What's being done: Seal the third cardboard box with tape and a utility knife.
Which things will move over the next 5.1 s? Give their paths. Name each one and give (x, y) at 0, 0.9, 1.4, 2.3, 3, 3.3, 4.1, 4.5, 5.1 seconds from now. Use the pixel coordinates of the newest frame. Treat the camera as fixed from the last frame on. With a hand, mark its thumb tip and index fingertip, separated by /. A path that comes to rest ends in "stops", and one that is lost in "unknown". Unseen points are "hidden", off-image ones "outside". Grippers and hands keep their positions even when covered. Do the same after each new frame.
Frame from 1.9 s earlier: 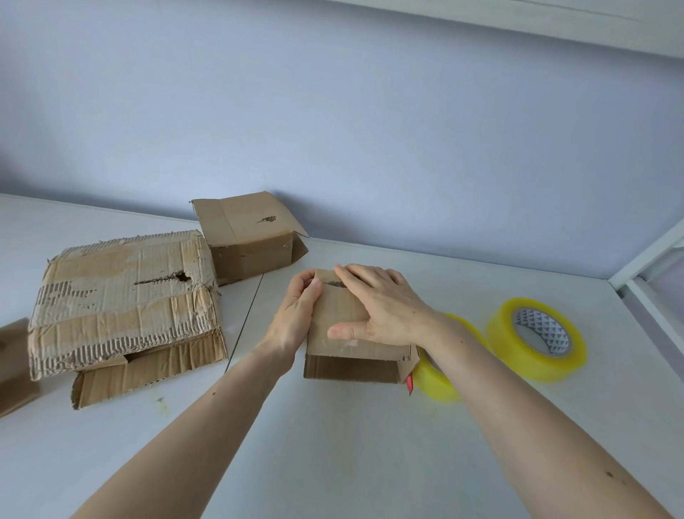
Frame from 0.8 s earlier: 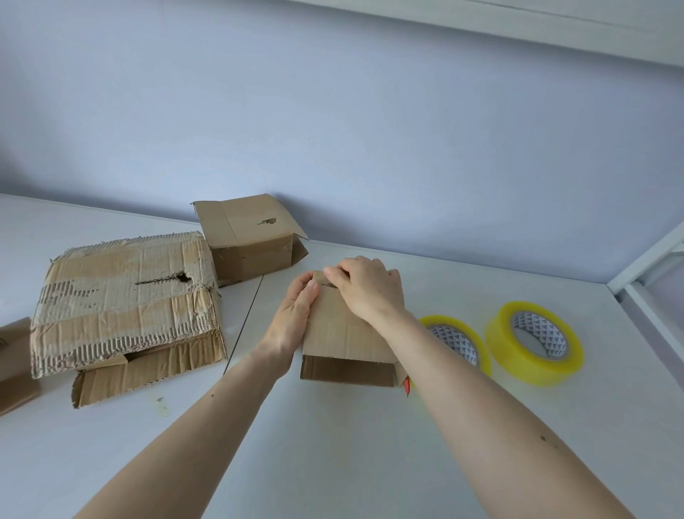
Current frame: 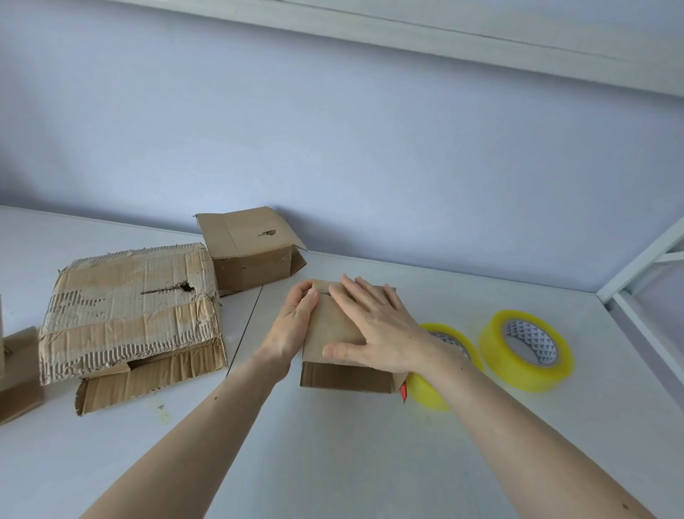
small brown cardboard box: (351, 338) (332, 363) (338, 378) stops
yellow tape roll: (442, 362) (442, 362) (444, 379) (386, 322) (360, 328) (349, 302) (346, 320) (338, 327) (343, 327)
red utility knife: (404, 392) (404, 392) (404, 392) (382, 249) (394, 161) (366, 212) (357, 227) (367, 210) hidden
left hand: (317, 287)/(324, 283) (286, 302)/(291, 292) (277, 291)/(264, 277) (385, 303)/(381, 292) (369, 308)/(363, 298) (362, 276)/(356, 263) (364, 283)/(356, 280) (363, 269)/(334, 238) (372, 271)/(350, 246)
right hand: (324, 342)/(333, 280) (303, 370)/(319, 285) (401, 319)/(432, 342) (410, 223)/(414, 245) (411, 146)/(401, 176) (343, 222)/(362, 242) (336, 229)/(348, 243) (347, 216)/(363, 239) (339, 233)/(339, 267)

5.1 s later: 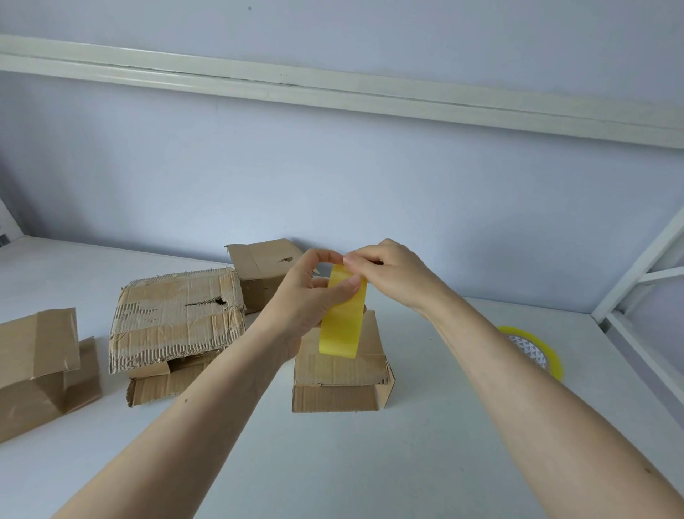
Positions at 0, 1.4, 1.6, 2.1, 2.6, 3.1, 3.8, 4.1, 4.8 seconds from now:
yellow tape roll: (343, 310) (331, 396) (331, 444) (323, 442) (322, 441) (324, 445) (325, 443) (327, 446) (321, 437)
red utility knife: hidden (333, 263) (317, 261) (308, 288) (311, 290) (311, 272) (388, 317) (403, 343) (403, 343)
left hand: (368, 279)/(352, 262) (358, 349)/(340, 341) (353, 374)/(347, 397) (337, 386)/(335, 407) (339, 380)/(338, 406) (347, 379)/(345, 409) (348, 375)/(347, 404) (353, 388)/(351, 406) (347, 395)/(343, 405)
right hand: (343, 252)/(344, 279) (326, 255)/(362, 261) (311, 253)/(347, 253) (304, 287)/(337, 282) (311, 292)/(334, 298) (313, 285)/(333, 293) (399, 316)/(410, 304) (310, 333)/(313, 306) (329, 336)/(334, 308)

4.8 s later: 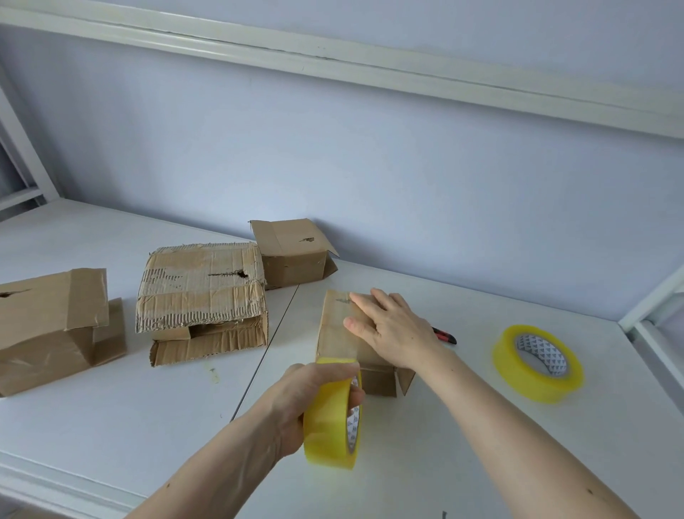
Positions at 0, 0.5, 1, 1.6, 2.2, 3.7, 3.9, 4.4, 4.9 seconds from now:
small brown cardboard box: (358, 342) (368, 335) (371, 334) (360, 329) (355, 328) (361, 331) (361, 332) (361, 329) (359, 325)
yellow tape roll: (333, 413) (338, 415) (340, 417) (340, 413) (361, 418) (362, 415) (360, 415) (358, 404) (357, 399)
left hand: (362, 376)/(357, 385) (369, 371)/(364, 381) (368, 376)/(365, 386) (370, 378)/(364, 382) (376, 370)/(320, 347) (381, 382)/(333, 313) (389, 384)/(338, 312) (383, 396)/(325, 346) (376, 387)/(340, 339)
right hand: (347, 318)/(353, 291) (348, 301)/(352, 286) (396, 365)/(387, 308) (390, 350)/(374, 321) (392, 351)/(393, 313) (386, 365)/(391, 286) (392, 349)/(371, 305) (396, 386)/(375, 296) (387, 368)/(370, 297)

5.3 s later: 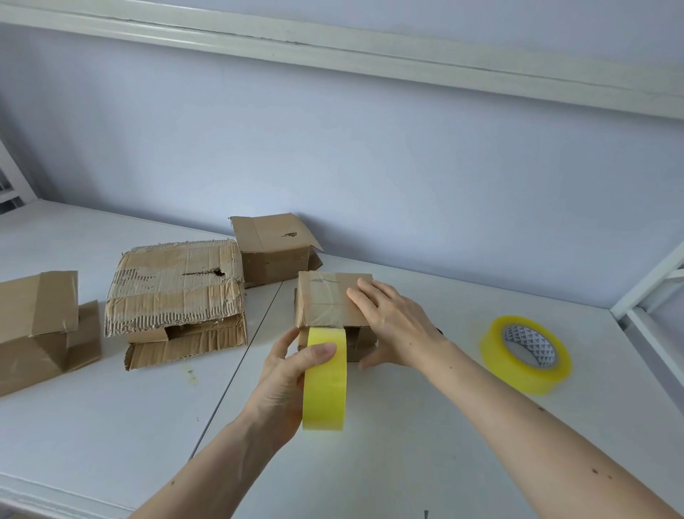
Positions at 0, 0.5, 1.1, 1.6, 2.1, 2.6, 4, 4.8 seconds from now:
small brown cardboard box: (338, 312) (340, 306) (373, 325) (375, 315) (360, 295) (350, 291) (350, 296) (351, 283)
yellow tape roll: (325, 379) (324, 372) (323, 337) (340, 312) (341, 317) (339, 342) (337, 340) (333, 327)
left hand: (338, 358)/(316, 323) (334, 355)/(318, 320) (324, 283)/(348, 297) (356, 277)/(362, 282) (356, 278)/(346, 293) (350, 311)/(342, 311) (345, 300)/(337, 310) (356, 315)/(350, 331)
right hand: (362, 367)/(354, 290) (345, 339)/(336, 289) (343, 306)/(337, 297) (355, 266)/(365, 294) (359, 264)/(362, 278) (353, 252)/(361, 276) (324, 262)/(339, 262) (346, 269)/(360, 258)

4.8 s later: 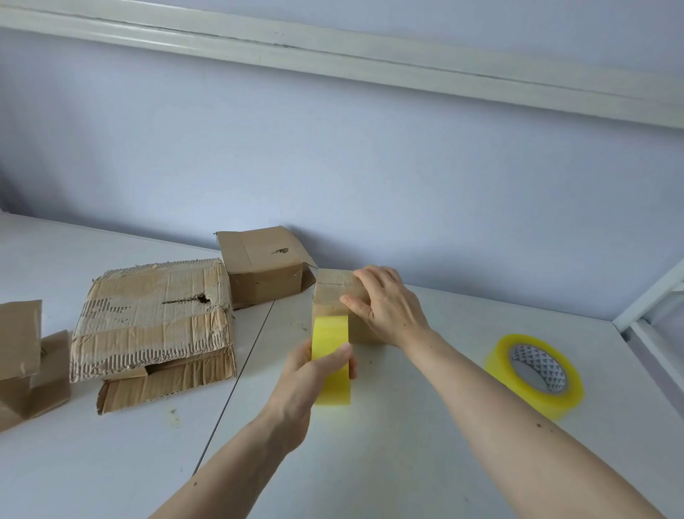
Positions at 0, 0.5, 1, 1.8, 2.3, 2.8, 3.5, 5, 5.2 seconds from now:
small brown cardboard box: (348, 305) (356, 297) (359, 321) (350, 332) (352, 333) (353, 328) (350, 326) (357, 304) (363, 302)
yellow tape roll: (331, 360) (324, 382) (327, 395) (325, 385) (325, 386) (326, 390) (333, 390) (330, 354) (328, 343)
left hand: (358, 347)/(349, 361) (338, 348)/(327, 351) (343, 345)/(339, 353) (343, 342)/(343, 356) (346, 340)/(348, 357) (338, 345)/(348, 369) (353, 349)/(358, 357) (349, 309)/(350, 324) (352, 302)/(356, 317)
right hand: (344, 292)/(358, 277) (356, 249)/(367, 258) (354, 261)/(371, 284) (324, 288)/(345, 298) (323, 287)/(348, 301) (323, 286)/(348, 303) (324, 289)/(339, 287) (345, 254)/(354, 278) (345, 261)/(366, 279)

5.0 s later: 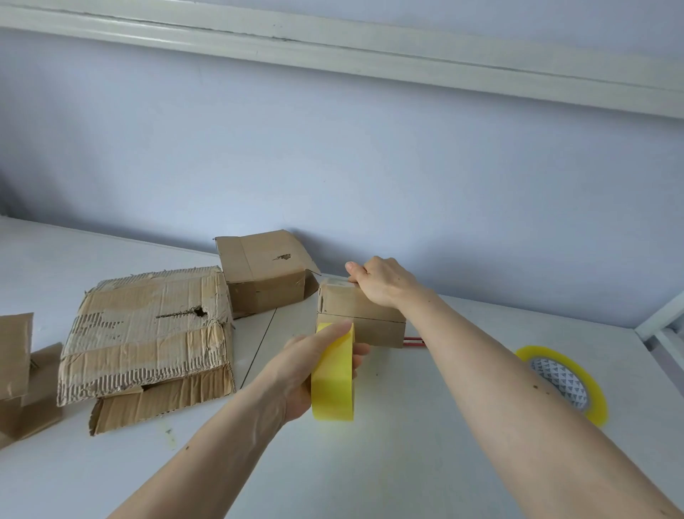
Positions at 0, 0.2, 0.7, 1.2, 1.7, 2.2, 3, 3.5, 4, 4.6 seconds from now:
yellow tape roll: (333, 371) (331, 362) (347, 360) (341, 368) (348, 376) (360, 374) (352, 384) (352, 386) (354, 381) (358, 392)
red utility knife: (415, 342) (415, 342) (415, 342) (415, 342) (415, 342) (415, 342) (415, 342) (415, 342) (415, 342) (443, 332)
left hand: (354, 324)/(355, 338) (357, 317)/(362, 332) (369, 312)/(369, 326) (360, 315)/(359, 331) (358, 324)/(350, 338) (367, 318)/(341, 335) (367, 337)/(341, 328) (366, 337)/(338, 320) (371, 339)/(344, 310) (380, 352)/(338, 336)
right hand: (350, 261)/(360, 285) (350, 268)/(372, 287) (348, 266)/(371, 302) (344, 271)/(373, 298) (347, 263)/(367, 290) (331, 269)/(359, 299) (322, 275)/(339, 281) (352, 296)/(340, 279) (433, 308)/(421, 305) (440, 329)/(433, 328)

